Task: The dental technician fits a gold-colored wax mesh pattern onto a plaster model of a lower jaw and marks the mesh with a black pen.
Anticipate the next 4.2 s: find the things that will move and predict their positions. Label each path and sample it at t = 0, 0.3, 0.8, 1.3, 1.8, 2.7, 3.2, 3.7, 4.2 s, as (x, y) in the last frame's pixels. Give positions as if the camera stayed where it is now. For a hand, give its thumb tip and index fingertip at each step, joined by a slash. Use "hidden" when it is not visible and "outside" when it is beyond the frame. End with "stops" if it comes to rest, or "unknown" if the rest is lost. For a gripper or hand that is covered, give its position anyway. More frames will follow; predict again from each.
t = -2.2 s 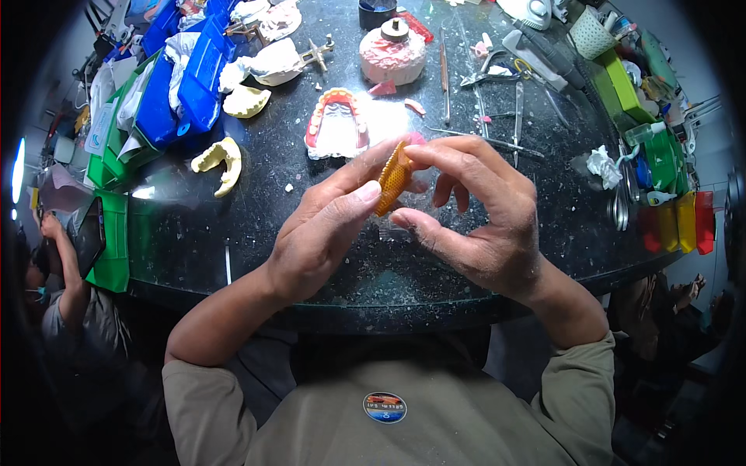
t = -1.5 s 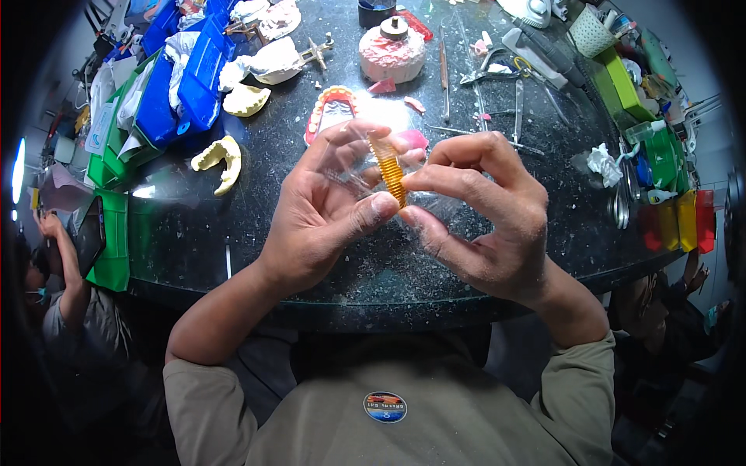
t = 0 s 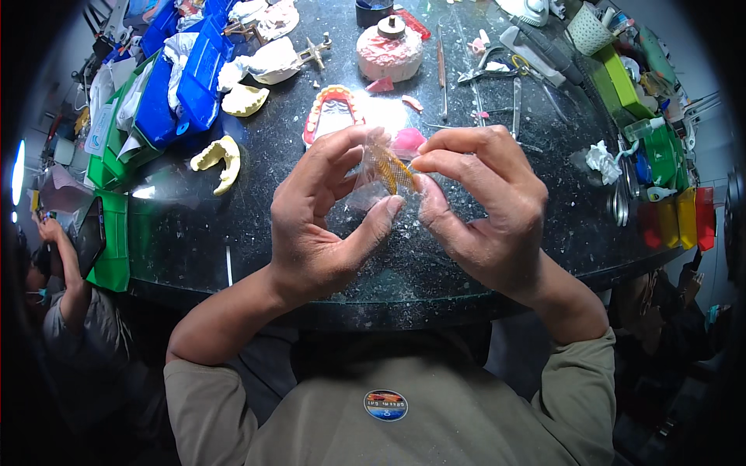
gold mesh sheet: (399, 172) (393, 171) (392, 169) (394, 165) (395, 163) (405, 160) (401, 207) (506, 111) (493, 92)
clear plastic bag with gold mesh: (374, 175) (370, 166) (360, 165) (357, 157) (374, 154) (383, 164) (379, 168) (363, 154) (389, 183)
left hand: (394, 206)/(372, 125) (388, 199)/(371, 121) (395, 197)/(369, 120) (377, 185)/(359, 113) (382, 172)/(372, 122) (340, 142)/(355, 148) (330, 138)/(358, 137) (306, 129)/(351, 105) (346, 151)/(372, 156)
right hand: (433, 185)/(428, 164) (429, 180)/(423, 160) (424, 195)/(430, 180) (427, 186)/(429, 161) (418, 187)/(417, 164) (437, 174)/(449, 166) (436, 194)/(434, 173) (551, 106)/(536, 114) (391, 234)/(400, 187)

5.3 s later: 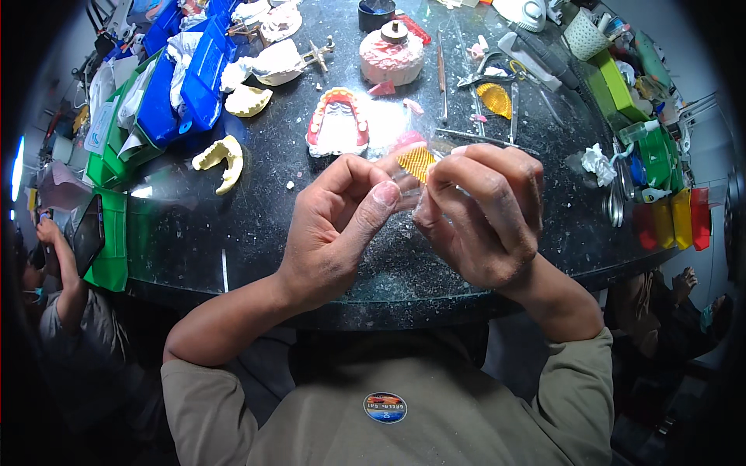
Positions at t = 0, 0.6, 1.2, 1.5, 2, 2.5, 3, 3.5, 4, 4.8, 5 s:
gold mesh sheet: (494, 99) (494, 99) (494, 99) (494, 99) (494, 99) (509, 99) (401, 162) (403, 164) (397, 168) (403, 175) (397, 164)
clear plastic bag with gold mesh: (416, 171) (430, 181) (428, 150) (430, 171) (457, 19) stops
left hand: (385, 189)/(394, 186) (380, 179)/(397, 183) (388, 184)/(404, 187) (387, 180)/(391, 170) (323, 138)/(302, 94) (346, 154)/(323, 74) (384, 170)/(395, 163) (384, 174)/(399, 155) (383, 170)/(398, 157) (387, 174)/(402, 161) (381, 169)/(393, 155)
right hand: (429, 197)/(438, 181) (433, 162)/(441, 133) (420, 190)/(449, 106) (467, 197)/(435, 119) (507, 32)/(520, 32) (508, 91)/(505, 84) (418, 182)/(420, 180) (421, 175)/(433, 198) (412, 172)/(409, 176) (413, 167)/(407, 170) (407, 183)/(401, 179)

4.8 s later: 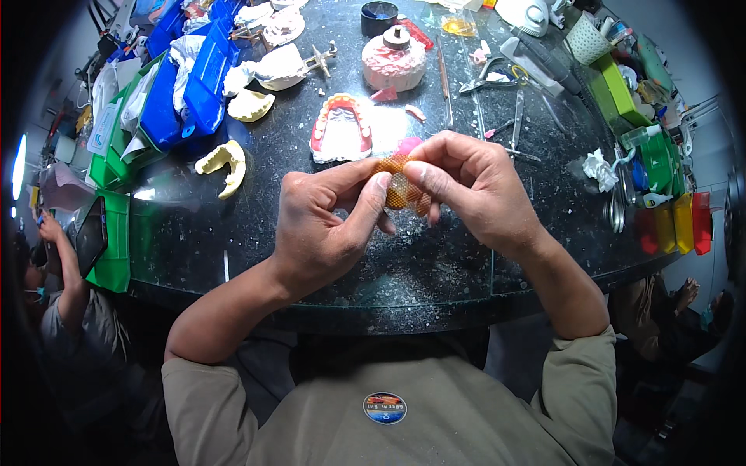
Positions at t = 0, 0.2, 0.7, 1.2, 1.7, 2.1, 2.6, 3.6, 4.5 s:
gold mesh sheet: (402, 184) (397, 174) (394, 167) (406, 195) (409, 206) (408, 215) (408, 212) (410, 223) (412, 206)
left hand: (388, 181)/(402, 168) (382, 175)/(394, 161) (384, 173)/(396, 155) (385, 187)/(397, 183) (392, 191)/(398, 186) (389, 197)/(394, 194) (383, 191)/(391, 188) (388, 201)/(381, 209) (394, 193)/(404, 182)
right hand: (413, 174)/(408, 176) (407, 190)/(402, 185) (408, 186)/(404, 184) (423, 179)/(416, 172) (421, 182)/(415, 177) (415, 188)/(407, 181) (417, 183)/(410, 176) (409, 197)/(411, 189) (416, 182)/(412, 177)

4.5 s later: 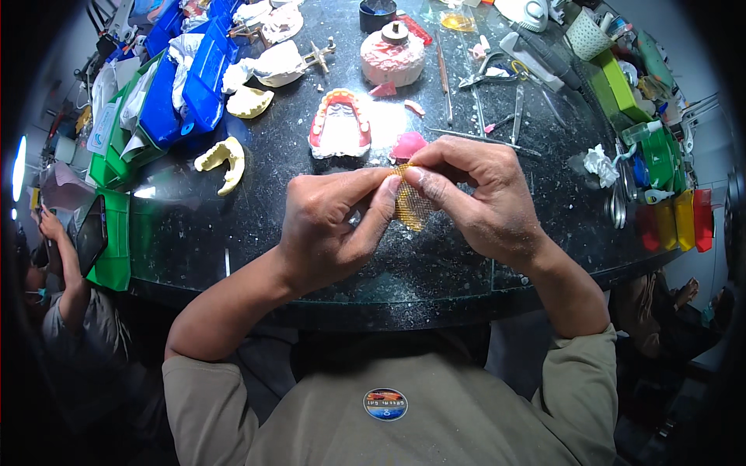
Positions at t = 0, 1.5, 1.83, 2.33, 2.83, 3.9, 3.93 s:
gold mesh sheet: (411, 200) (397, 179) (400, 185) (397, 184) (396, 193) stops
left hand: (393, 187)/(403, 176) (379, 170)/(392, 167) (381, 171)/(393, 173) (384, 175)/(397, 172) (384, 179)/(395, 185) stops

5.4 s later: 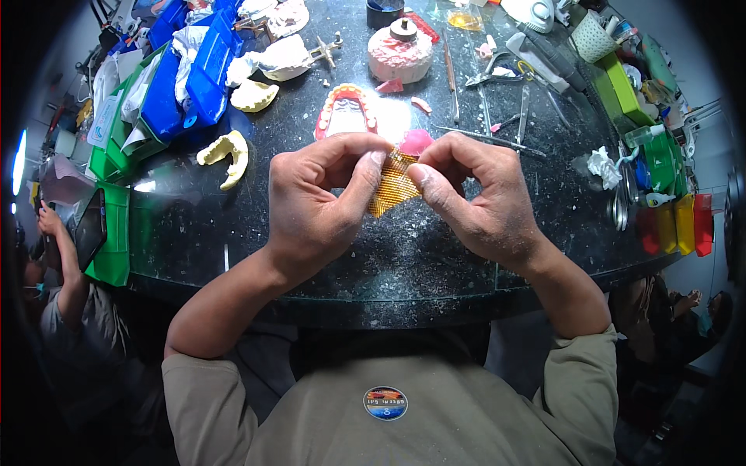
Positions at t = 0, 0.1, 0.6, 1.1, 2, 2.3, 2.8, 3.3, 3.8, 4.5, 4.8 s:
gold mesh sheet: (394, 183) (397, 185) (398, 187) (421, 149) (414, 149) (414, 152) (418, 157) (419, 162) (408, 142) stops
left hand: (380, 162)/(390, 153) (383, 163)/(391, 151) (382, 162)/(394, 151) (383, 154)/(404, 138) (390, 155)/(406, 132) (393, 160)/(411, 135) (400, 169)/(419, 147) (403, 170)/(423, 151) (380, 140)/(404, 136) (352, 129)/(395, 126) (360, 141)/(395, 128)
right hand: (419, 177)/(423, 178) (423, 173)/(425, 173) (424, 177)/(431, 174) (453, 140)/(463, 156) (437, 149)/(445, 153) (435, 142)/(448, 146) (435, 145)/(440, 147) (433, 142)/(444, 149) (430, 152)/(432, 131) (427, 165)/(420, 105) (425, 172)/(418, 113)

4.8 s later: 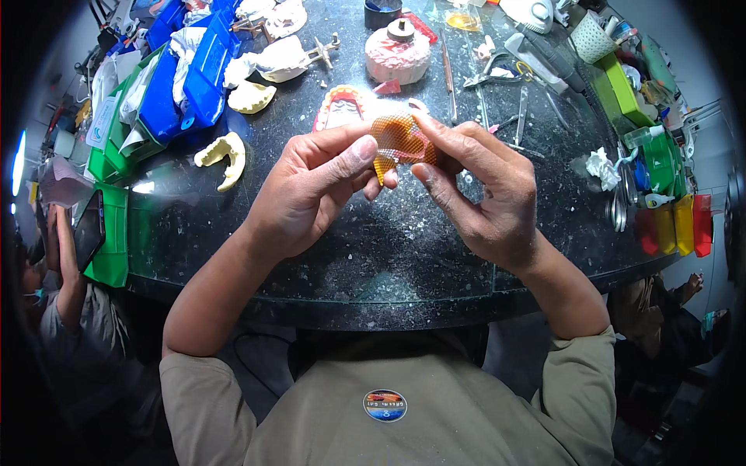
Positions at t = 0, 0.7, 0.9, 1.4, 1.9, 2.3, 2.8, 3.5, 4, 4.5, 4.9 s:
gold mesh sheet: (402, 140) (400, 136) (413, 131) (451, 104) (399, 141) (436, 109) (399, 142) (437, 110) (450, 114) (422, 122) (422, 122)
plaster jaw model with wax denture: (342, 107) (342, 107) (342, 107) (344, 123) (387, 139) (388, 139) (389, 142) (386, 137) (369, 126) (111, 188) (118, 347)
left hand: (357, 143)/(393, 130) (361, 147)/(393, 123) (361, 132)/(380, 100) (336, 158)/(334, 80) (396, 189)/(378, 90) (401, 193)/(375, 95) (404, 205)/(377, 96) (391, 195)/(375, 100) (369, 169)/(357, 92) (68, 192)/(81, 149) (107, 360)/(105, 340)
right hand: (422, 173)/(416, 115) (431, 166)/(435, 147) (443, 150)/(450, 159) (475, 119)/(476, 137) (433, 162)/(445, 164) (456, 143)/(467, 151) (434, 160)/(449, 165) (464, 141)/(475, 149) (474, 119)/(485, 129) (413, 206)/(415, 204) (251, 337)/(239, 319)

